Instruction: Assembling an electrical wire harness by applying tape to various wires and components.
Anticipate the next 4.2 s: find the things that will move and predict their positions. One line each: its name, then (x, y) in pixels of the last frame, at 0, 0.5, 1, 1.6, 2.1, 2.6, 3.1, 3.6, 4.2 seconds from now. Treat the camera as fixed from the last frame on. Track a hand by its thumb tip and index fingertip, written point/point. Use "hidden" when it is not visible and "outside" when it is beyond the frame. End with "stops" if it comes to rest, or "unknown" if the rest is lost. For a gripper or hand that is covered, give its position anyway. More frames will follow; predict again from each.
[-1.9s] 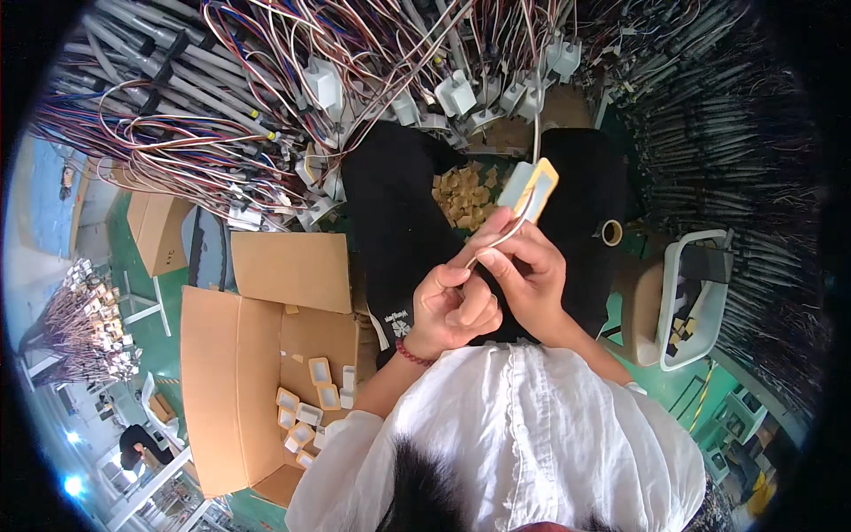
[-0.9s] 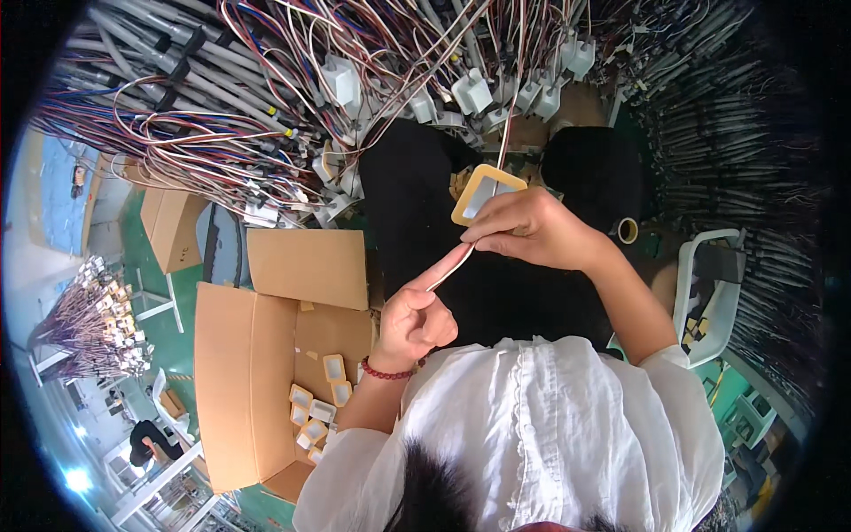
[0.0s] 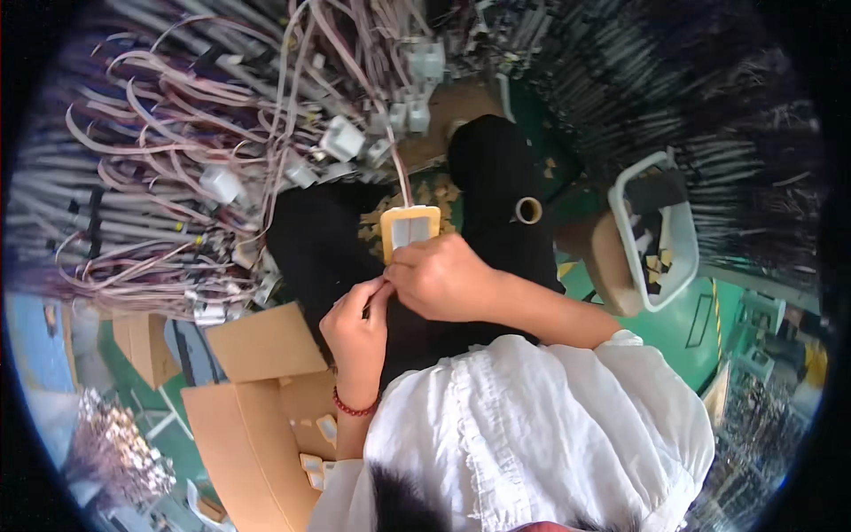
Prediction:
white yellow-rimmed connector housing with wires: (411, 230) (427, 218) (400, 211) (415, 202) (403, 207) (422, 210) (407, 202) (375, 201) (402, 197)
dark grey foam pad: hidden hidden hidden hidden (644, 241) (444, 268) (438, 257) (425, 254) (416, 250)
dark grey foam pad: hidden hidden hidden hidden hidden (458, 281) (463, 257) (452, 280) (672, 228)
left hand: (385, 288)/(380, 284) (421, 274)/(428, 271) (394, 263)/(403, 259) (402, 253)/(410, 253) (400, 259)/(410, 253) (428, 267)/(438, 263) (418, 259)/(424, 254) (394, 255)/(403, 248) (395, 258)/(402, 251)
right hand: (405, 288)/(406, 280) (539, 220)/(528, 206) (642, 237)/(642, 227) (635, 240)/(644, 246) (643, 237)/(643, 224) (459, 283)/(451, 258) (467, 260)/(475, 235) (464, 286)/(459, 268) (668, 233)/(676, 221)

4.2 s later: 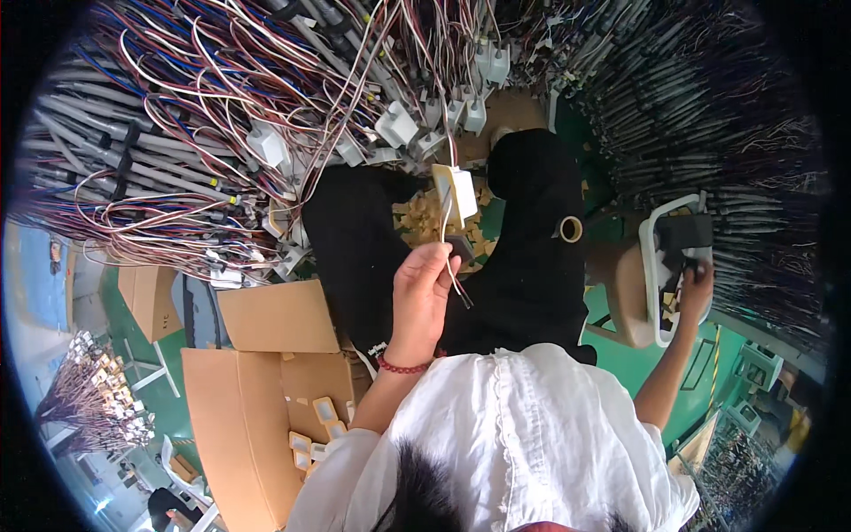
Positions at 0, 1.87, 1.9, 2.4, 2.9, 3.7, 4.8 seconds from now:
white yellow-rimmed connector housing with wires: (453, 194) (453, 203) (452, 203) (444, 205) (435, 195) (444, 193) (468, 190)
dark grey foam pad: (459, 249) (463, 277) (462, 276) (469, 253) (456, 250) (454, 235) (470, 251)
tan backing paper piece: hidden hidden hidden (480, 243) (512, 202) hidden hidden
left hand: (437, 253)/(445, 248) (443, 268)/(453, 262) (442, 268)/(453, 262) (454, 268)/(464, 264) (440, 257)/(447, 255) (456, 258)/(462, 251) (466, 273)/(472, 274)
right hand: (688, 272)/(696, 262) (479, 269)/(477, 275) (479, 269)/(477, 275) (482, 258)/(484, 257) (509, 232)/(514, 222) (474, 232)/(467, 234) (489, 239)/(456, 243)

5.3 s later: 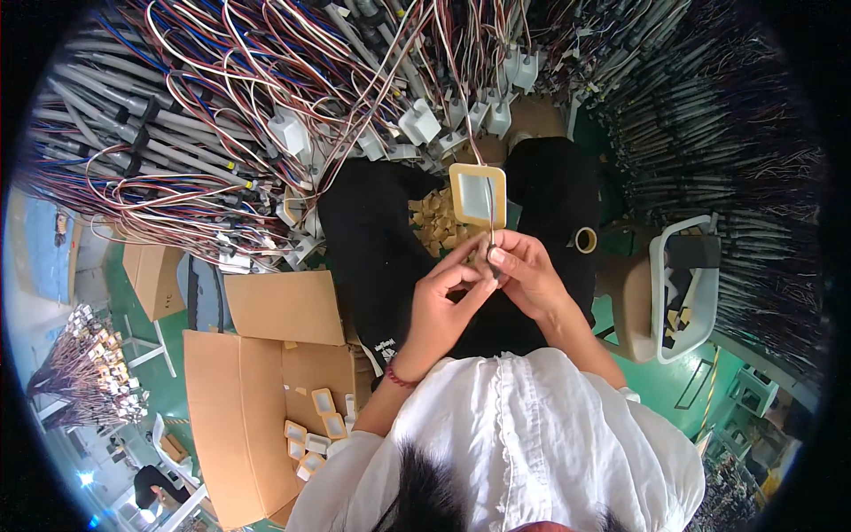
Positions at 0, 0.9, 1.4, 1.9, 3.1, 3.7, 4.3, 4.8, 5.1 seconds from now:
white yellow-rimmed connector housing with wires: (479, 196) (461, 270) (468, 310) (468, 306) (457, 278) (470, 291) (471, 251) (467, 239) (453, 234)
dark grey foam pad: (491, 259) (479, 271) (472, 279) hidden (474, 263) (479, 272) (469, 211) (459, 203) hidden
left hand: (487, 285)/(483, 280) (458, 261)/(455, 225) (476, 310)/(462, 236) (474, 297)/(471, 221) (458, 271)/(445, 211) (470, 296)/(449, 217) (446, 238)/(462, 207) (461, 224)/(458, 198) (446, 218)/(458, 205)
right hand: (495, 251)/(483, 255) (501, 273)/(494, 263) (477, 272)/(476, 267) (479, 285)/(473, 277) (481, 282)/(482, 263) (488, 280)/(478, 264) (511, 266)/(502, 271) (486, 280)/(469, 287) (475, 286)/(470, 275)

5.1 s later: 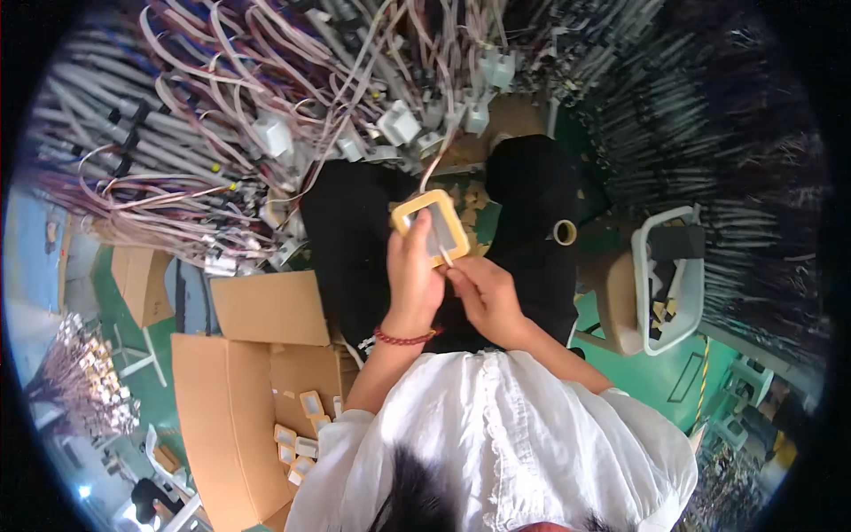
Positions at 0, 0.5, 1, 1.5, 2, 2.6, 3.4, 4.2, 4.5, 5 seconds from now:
white yellow-rimmed connector housing with wires: (431, 227) (428, 244) (455, 261) (445, 286) (447, 306) (445, 304) (424, 303) (425, 254) (422, 276) (421, 310)
roll of grey tape: (564, 233) (564, 233) (505, 267) (498, 251) (476, 279) (475, 282) (481, 297) (458, 260) (430, 238) (465, 282)
dark grey foam pad: hidden hidden hidden (447, 265) (457, 283) hidden hidden hidden hidden hidden
left hand: (423, 212)/(435, 199) (437, 245)/(420, 194) (488, 274)/(476, 249) (463, 318)/(432, 204) (458, 314)/(424, 187) (457, 315)/(443, 192) (434, 296)/(427, 268) (423, 269)/(418, 272) (408, 272)/(393, 279) (428, 297)/(403, 296)
right hand: (454, 278)/(448, 267) (550, 260)/(552, 223) (502, 291)/(499, 251) (505, 283)/(491, 246) (488, 310)/(459, 269) (491, 313)/(456, 295) (496, 321)/(467, 284) (472, 221)/(458, 261) (483, 268)/(460, 259) (479, 314)/(452, 266)

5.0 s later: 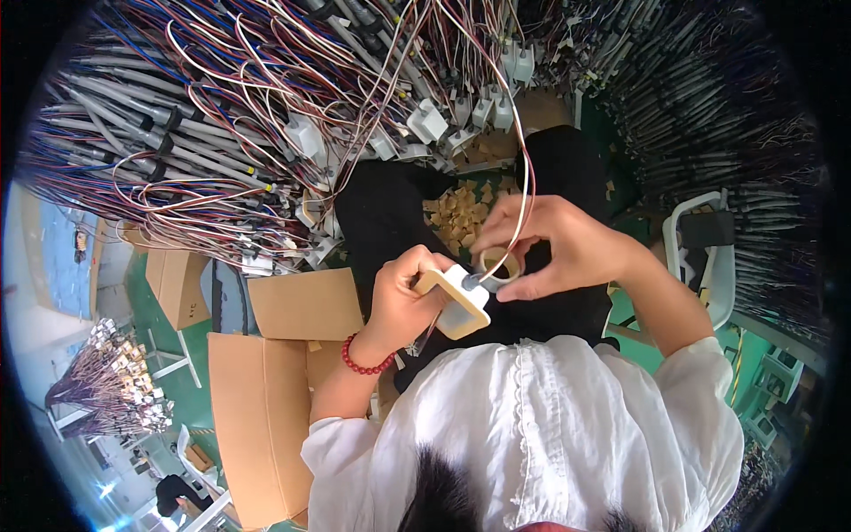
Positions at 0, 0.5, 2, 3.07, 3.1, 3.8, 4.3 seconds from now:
white yellow-rimmed connector housing with wires: (455, 301) (449, 278) (468, 302) (465, 301) (466, 302) (455, 248) (495, 147)
roll of grey tape: (496, 267) (473, 289) (514, 276) (480, 241) (487, 246) hidden hidden
left hand: (462, 287)/(436, 287) (453, 292)/(444, 302) (443, 287)/(461, 271) (464, 290)/(474, 266) (467, 293)/(476, 268) (452, 235)/(472, 229) (461, 169)/(449, 135)
right hand: (512, 301)/(484, 255) (536, 233)/(487, 270) (517, 247)/(500, 275) (519, 260)/(495, 230) (516, 268)/(485, 227) (504, 265)/(505, 277) (560, 225)/(571, 215)

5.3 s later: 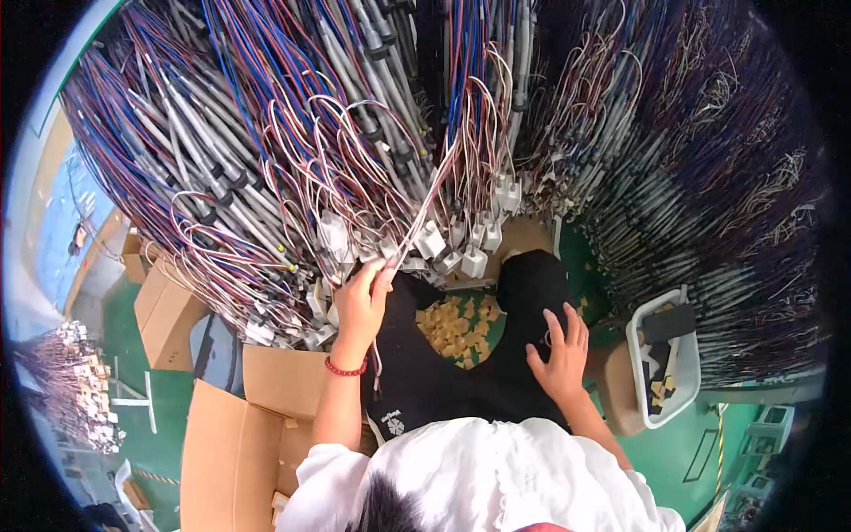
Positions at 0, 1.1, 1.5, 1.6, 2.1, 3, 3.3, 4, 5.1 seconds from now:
white yellow-rimmed connector housing with wires: (384, 259) (415, 260) (326, 243) (319, 242) hidden hidden hidden hidden hidden
red, white and black wire lead: hidden (435, 269) (455, 299) (467, 300) hidden hidden (442, 335) (434, 316) hidden
left hand: (387, 271)/(385, 264) (413, 274)/(420, 278) (320, 261)/(322, 256) (312, 258)/(307, 250) (351, 275)/(337, 264) (366, 288)/(342, 273) (397, 307)/(385, 292) (438, 321)/(454, 328) (470, 340)/(480, 326)
right hand: (536, 346)/(549, 312) (448, 240)/(438, 236) (462, 305)/(447, 306) (468, 307)/(446, 305) (429, 351)/(413, 354) (439, 332)/(425, 340) (443, 354)/(431, 363) (459, 363)/(450, 373) (439, 340)/(434, 350)

